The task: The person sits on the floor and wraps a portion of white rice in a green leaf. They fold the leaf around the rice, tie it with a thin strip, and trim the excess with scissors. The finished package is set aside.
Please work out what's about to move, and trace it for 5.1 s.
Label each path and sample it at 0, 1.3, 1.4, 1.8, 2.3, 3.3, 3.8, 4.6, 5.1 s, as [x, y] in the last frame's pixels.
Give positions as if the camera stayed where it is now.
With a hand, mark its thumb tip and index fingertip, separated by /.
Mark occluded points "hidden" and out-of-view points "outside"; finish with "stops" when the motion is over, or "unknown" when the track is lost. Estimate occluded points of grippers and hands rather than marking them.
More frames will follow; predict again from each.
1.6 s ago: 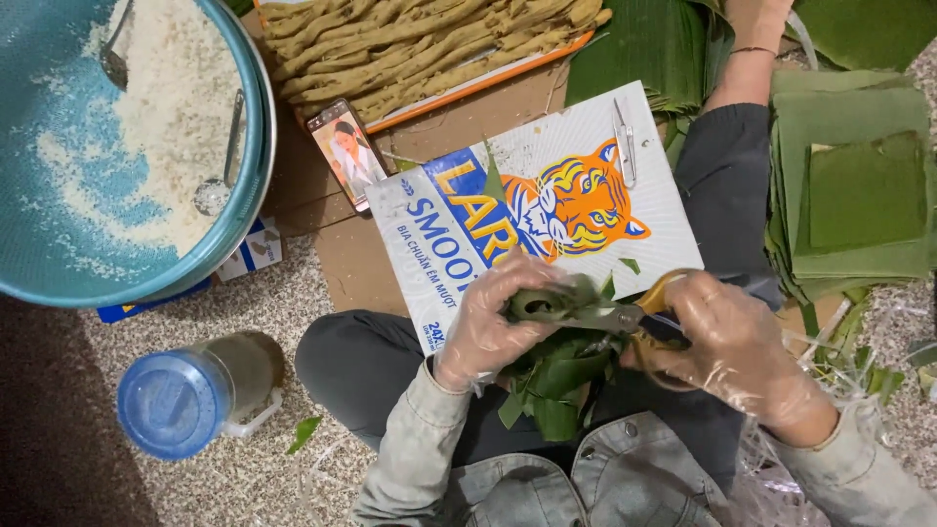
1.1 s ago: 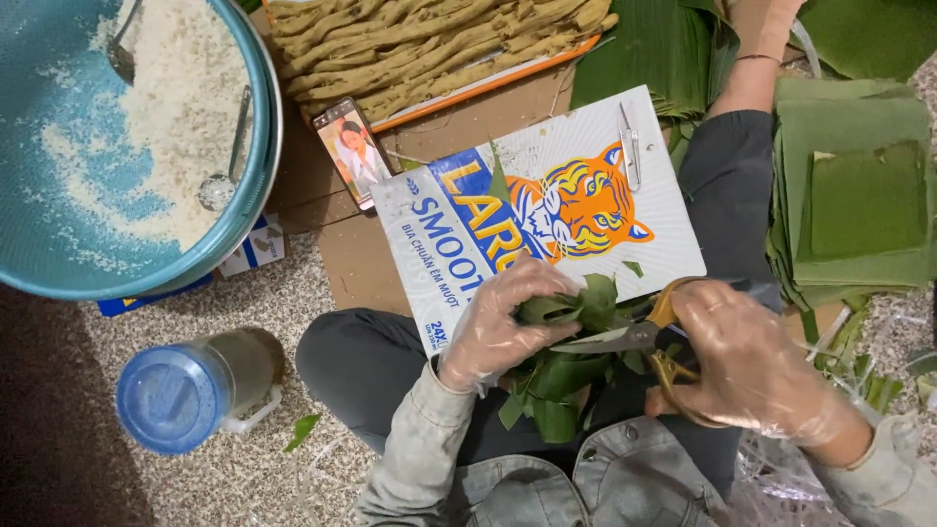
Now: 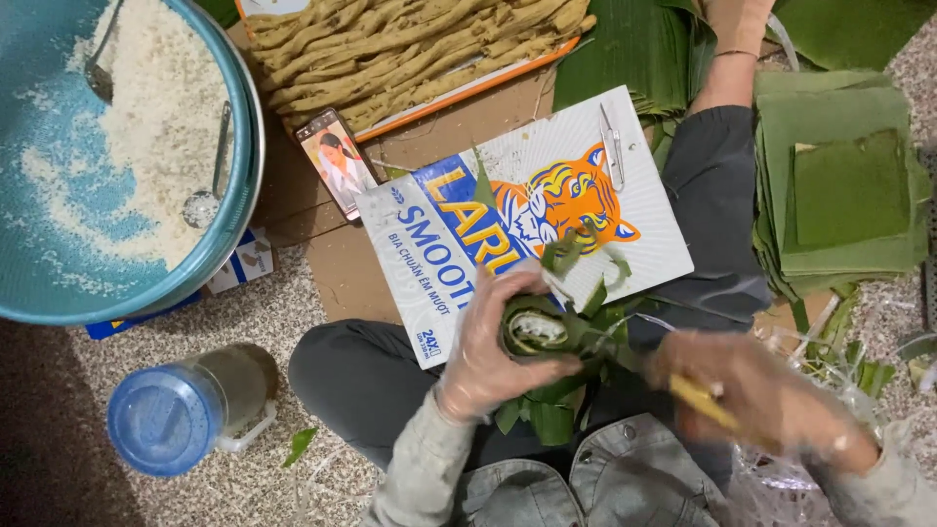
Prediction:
leaf-wrapped rice roll: [534, 329] [537, 338] [535, 337] [532, 335] [527, 334] [512, 317] [509, 313] [503, 307] [496, 313]
gold-handled scissors: [666, 381] [589, 230] stops
left hand: [577, 373]/[540, 284] [562, 330]/[537, 294] [559, 329]/[541, 293] [554, 325]/[539, 290] [559, 315]/[535, 290] [498, 337]/[512, 282] [503, 319]/[509, 295] [496, 321]/[505, 292] [495, 302]/[503, 289]
right hand: [687, 406]/[662, 380] [557, 335]/[549, 314] [563, 337]/[541, 304] [561, 338]/[537, 301] [541, 337]/[533, 305] [525, 318]/[522, 287] [534, 314]/[522, 288] [517, 309]/[494, 264] [509, 338]/[482, 308]

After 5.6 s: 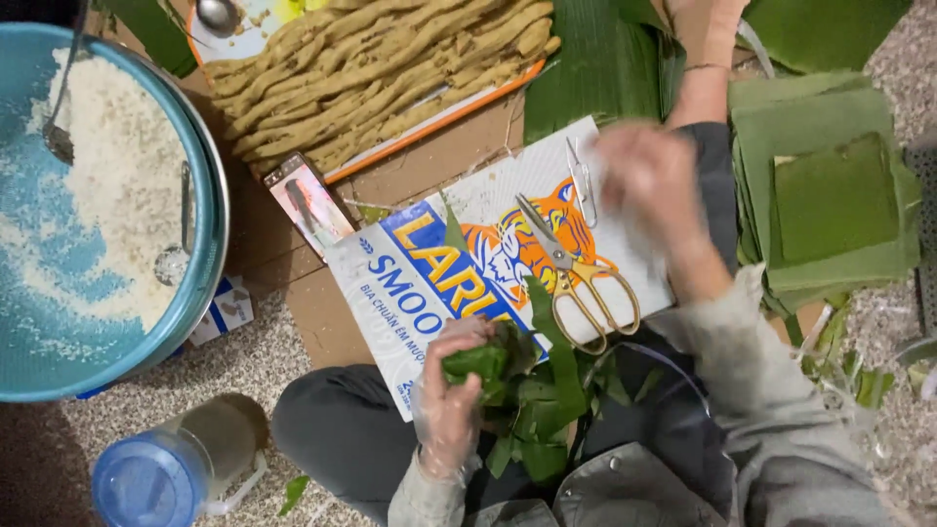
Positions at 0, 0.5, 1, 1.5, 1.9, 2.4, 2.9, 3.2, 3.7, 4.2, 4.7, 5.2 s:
leaf-wrapped rice roll: [480, 363] [487, 367] [484, 369] [475, 391] [470, 387] [481, 389] [500, 389] [502, 397] [493, 357] [481, 385] [480, 390] [477, 381]
green leaf strip: hidden [638, 42] [527, 286] [479, 360] [474, 354] [473, 359] [500, 386] [498, 403] [494, 354] hidden hidden hidden
green leaf strip: hidden hidden [604, 70] [604, 70] [604, 70] [604, 70] [604, 70] [604, 70] [536, 247] [468, 368] [471, 370] [477, 379]
left hand: [486, 381]/[484, 345] [496, 379]/[493, 355] [488, 390]/[486, 348] [478, 384]/[472, 328] [469, 398]/[475, 343] [471, 407]/[477, 340] [514, 412]/[507, 363] [518, 397]/[507, 384] [492, 381]/[496, 355] [485, 397]/[508, 357] [475, 411]/[510, 360] [458, 397]/[456, 315]
right hand: [600, 152]/[594, 150] [623, 71]/[642, 105] [587, 347]/[554, 306] [502, 402]/[493, 383] [491, 417]/[481, 367] [498, 419]/[479, 358] [515, 405]/[492, 349] [629, 104]/[640, 84] [601, 254]/[596, 228] [502, 402]/[480, 372] [501, 425]/[462, 369] [495, 406]/[463, 365]

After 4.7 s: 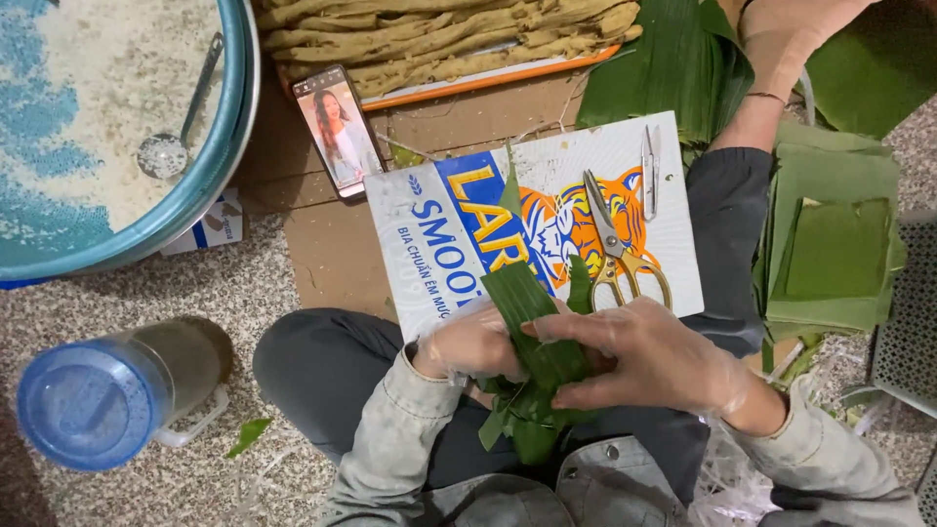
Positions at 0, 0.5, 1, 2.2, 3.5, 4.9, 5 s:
leaf-wrapped rice roll: [539, 359] [533, 350] [551, 356] [552, 346] [572, 339] [597, 388] [605, 378]
green leaf strip: [542, 337] [540, 347] [553, 356] [554, 347] [601, 334] hidden hidden
thin clear plastic tie strip: hidden hidden hidden hidden [704, 404] [797, 457] [796, 450]
left hand: [521, 380]/[571, 335] [507, 362]/[531, 278] [617, 356]/[565, 316] [596, 369]/[564, 294] [616, 346]/[594, 300] [621, 372]/[631, 338] [609, 355]/[621, 328]
right hand: [563, 397]/[535, 334] [542, 378]/[520, 331] [547, 378]/[535, 324] [579, 310]/[575, 299] [556, 402]/[565, 398] [598, 388]/[595, 401] [606, 375]/[595, 378]

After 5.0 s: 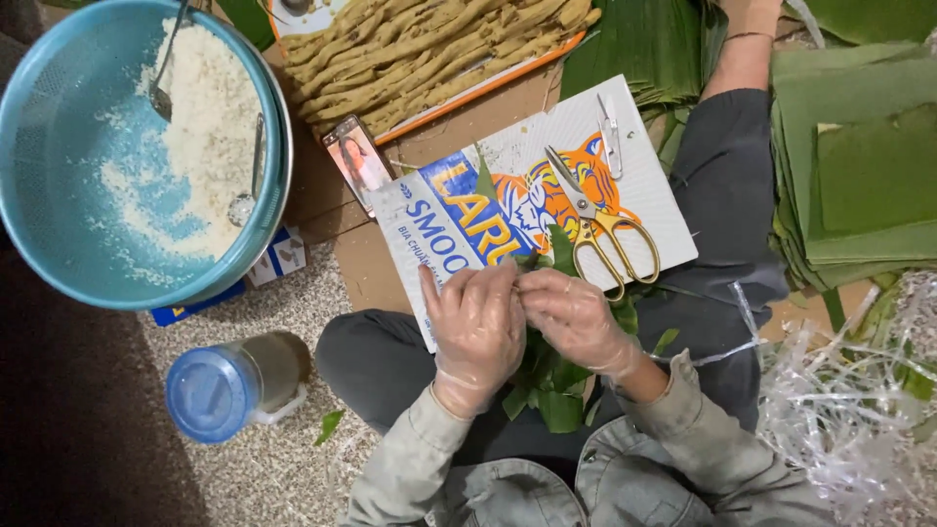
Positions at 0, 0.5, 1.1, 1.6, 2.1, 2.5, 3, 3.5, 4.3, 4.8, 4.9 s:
leaf-wrapped rice roll: [520, 307] [519, 294] [510, 296] [502, 303] [500, 302] [507, 305] [495, 303] stops
thin clear plastic tie strip: [710, 351] [704, 341] [554, 338] [528, 300] [542, 345] [534, 303] [520, 307] [516, 278] [509, 276] [508, 286] [511, 287]
left hand: [515, 285]/[517, 258] [517, 288]/[517, 281] [529, 295]/[527, 277] [488, 266]/[487, 268] [509, 269]/[511, 276] [523, 294]/[516, 283] [489, 288]/[493, 284] [495, 285]/[498, 286] [500, 288]/[503, 290] [505, 286]/[501, 289] [512, 288]/[504, 287]
right hand: [526, 307]/[519, 312] [523, 285]/[531, 275] [523, 294]/[543, 309] [554, 289]/[541, 306] [528, 291]/[523, 276] [529, 290]/[524, 287] [553, 301]/[561, 274] [513, 293]/[518, 287] [505, 280]/[511, 284] [518, 295]/[511, 296] [520, 295]/[509, 297]

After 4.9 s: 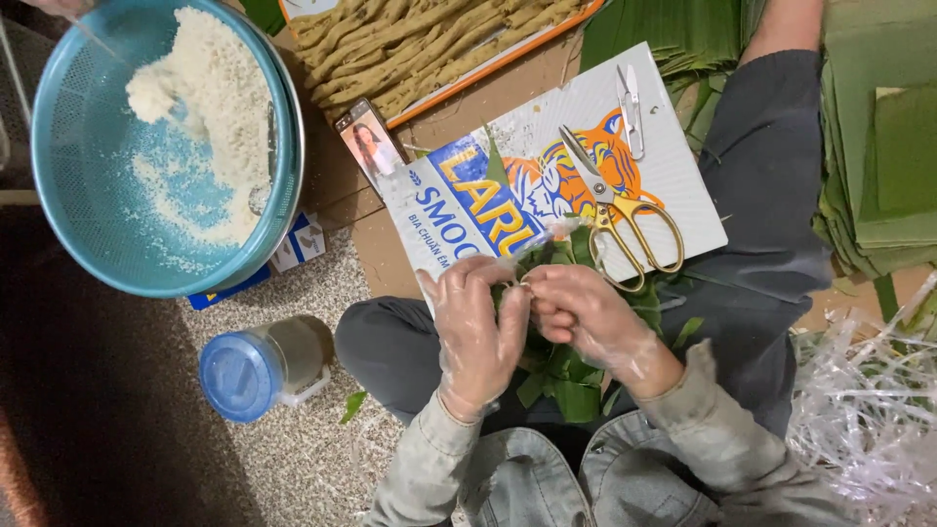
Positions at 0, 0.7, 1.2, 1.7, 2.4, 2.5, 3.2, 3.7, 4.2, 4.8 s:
leaf-wrapped rice roll: [507, 297] [496, 275] [503, 283] stops
small silver snips: [631, 113] [631, 113] [553, 268] [539, 271] [528, 271] [526, 271] [523, 278] [528, 273] stops
left hand: [520, 285]/[512, 283] [502, 274]/[498, 255] [513, 290]/[504, 277] [517, 288]/[513, 280] [520, 289]/[517, 290] [519, 288]/[517, 290] [514, 288]/[515, 289] [512, 288]/[511, 291] stops
right hand: [534, 287]/[523, 289] [596, 189]/[609, 191] [567, 272]/[563, 268] [528, 289]/[540, 273] [531, 280]/[531, 272] [533, 280]/[531, 274] [527, 288]/[528, 283] [530, 281]/[535, 279] [527, 280]/[531, 275] [526, 278]/[530, 272]

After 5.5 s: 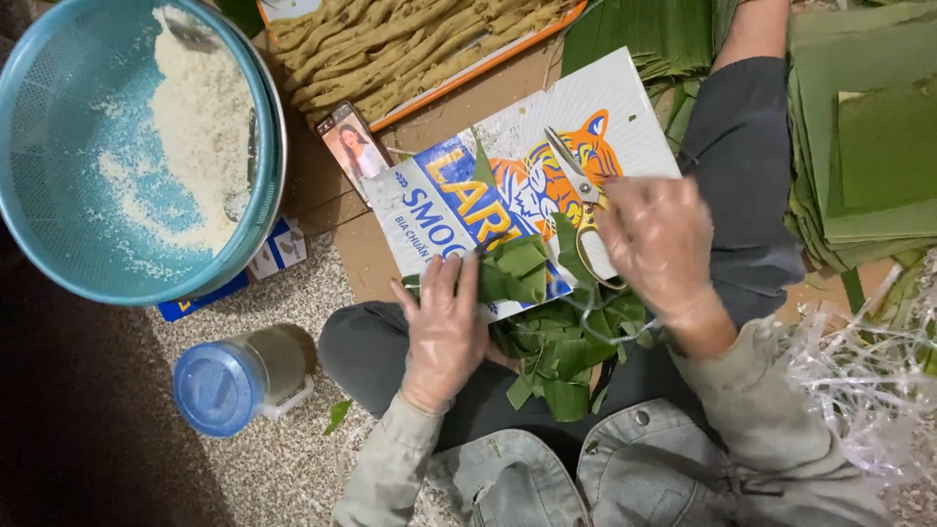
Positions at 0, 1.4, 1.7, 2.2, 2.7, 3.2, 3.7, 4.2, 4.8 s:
leaf-wrapped rice roll: [476, 281] [516, 305] [524, 333] [534, 359] [491, 329] [509, 344] [538, 330] [537, 335] [526, 336]
gold-handled scissors: [594, 201] [597, 349] [603, 375] [596, 382] [571, 222] stops
left hand: [467, 320]/[479, 255] [526, 333]/[527, 295] [539, 367]/[537, 334] [558, 383]/[553, 364] [524, 344]/[515, 325] [545, 325]/[501, 289] [558, 319]/[536, 282] [559, 318]/[535, 286] [552, 345]/[526, 290]
right hand: [602, 210]/[609, 189] [581, 389]/[586, 327] [587, 407]/[597, 371] [575, 414]/[590, 373] [566, 308]/[556, 274] [577, 321]/[558, 310] [550, 324]/[529, 289] [552, 319]/[530, 294] [554, 337]/[536, 305]

